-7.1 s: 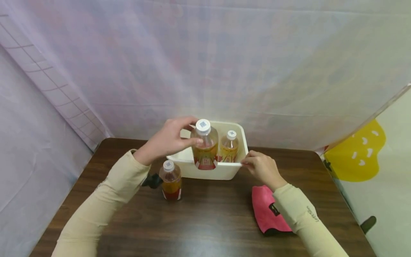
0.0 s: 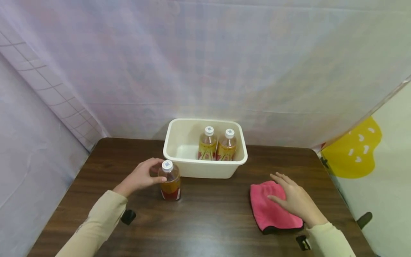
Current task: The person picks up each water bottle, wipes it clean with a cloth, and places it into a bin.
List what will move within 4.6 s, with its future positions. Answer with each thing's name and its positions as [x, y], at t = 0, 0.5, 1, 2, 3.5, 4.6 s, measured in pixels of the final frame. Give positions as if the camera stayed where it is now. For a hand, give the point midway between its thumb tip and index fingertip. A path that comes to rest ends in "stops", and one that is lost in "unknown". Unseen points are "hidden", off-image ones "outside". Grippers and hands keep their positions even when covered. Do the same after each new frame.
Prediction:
pink cloth: [272, 207] [272, 205] [272, 205] [269, 205] [239, 201] [178, 179]
right hand: [273, 184] [270, 200] [270, 204] [268, 204] [250, 200] [185, 173]

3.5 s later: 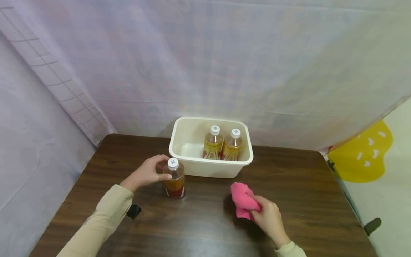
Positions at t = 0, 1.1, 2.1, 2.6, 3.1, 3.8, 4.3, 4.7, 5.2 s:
pink cloth: [245, 201] [185, 178] [186, 182] [188, 189] [187, 190] [180, 177] [186, 189] [186, 191] [183, 181]
right hand: [254, 201] [190, 172] [190, 180] [192, 185] [192, 187] [187, 173] [192, 188] [193, 190] [188, 178]

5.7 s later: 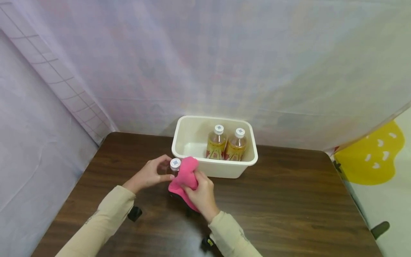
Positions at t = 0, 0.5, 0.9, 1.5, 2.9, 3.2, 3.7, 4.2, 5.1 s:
pink cloth: [184, 181] [188, 191] [189, 192] [193, 193] [184, 179] [186, 183] [187, 191] [187, 193] [183, 180]
right hand: [190, 177] [195, 188] [196, 190] [199, 189] [190, 178] [193, 181] [193, 189] [194, 191] [187, 177]

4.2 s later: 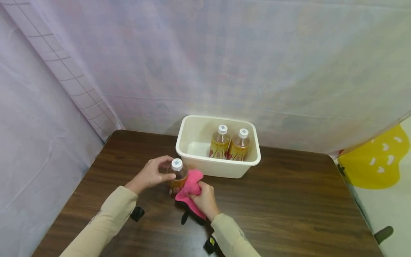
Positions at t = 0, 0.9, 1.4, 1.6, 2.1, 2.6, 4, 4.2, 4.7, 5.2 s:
pink cloth: [190, 191] [186, 178] [190, 191] [190, 192] [189, 183] [186, 179] [196, 190] [194, 186] [186, 179] [185, 180]
right hand: [196, 190] [191, 175] [196, 187] [196, 189] [196, 182] [193, 176] [202, 188] [200, 185] [193, 178] [192, 179]

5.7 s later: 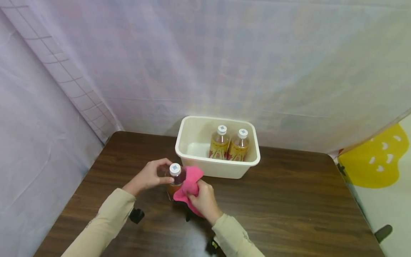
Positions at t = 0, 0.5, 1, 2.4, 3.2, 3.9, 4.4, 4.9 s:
pink cloth: [189, 188] [190, 194] [183, 179] [186, 185] [189, 192] [195, 195] [194, 183] [187, 181]
right hand: [196, 189] [197, 193] [189, 176] [193, 183] [196, 190] [201, 193] [200, 184] [194, 181]

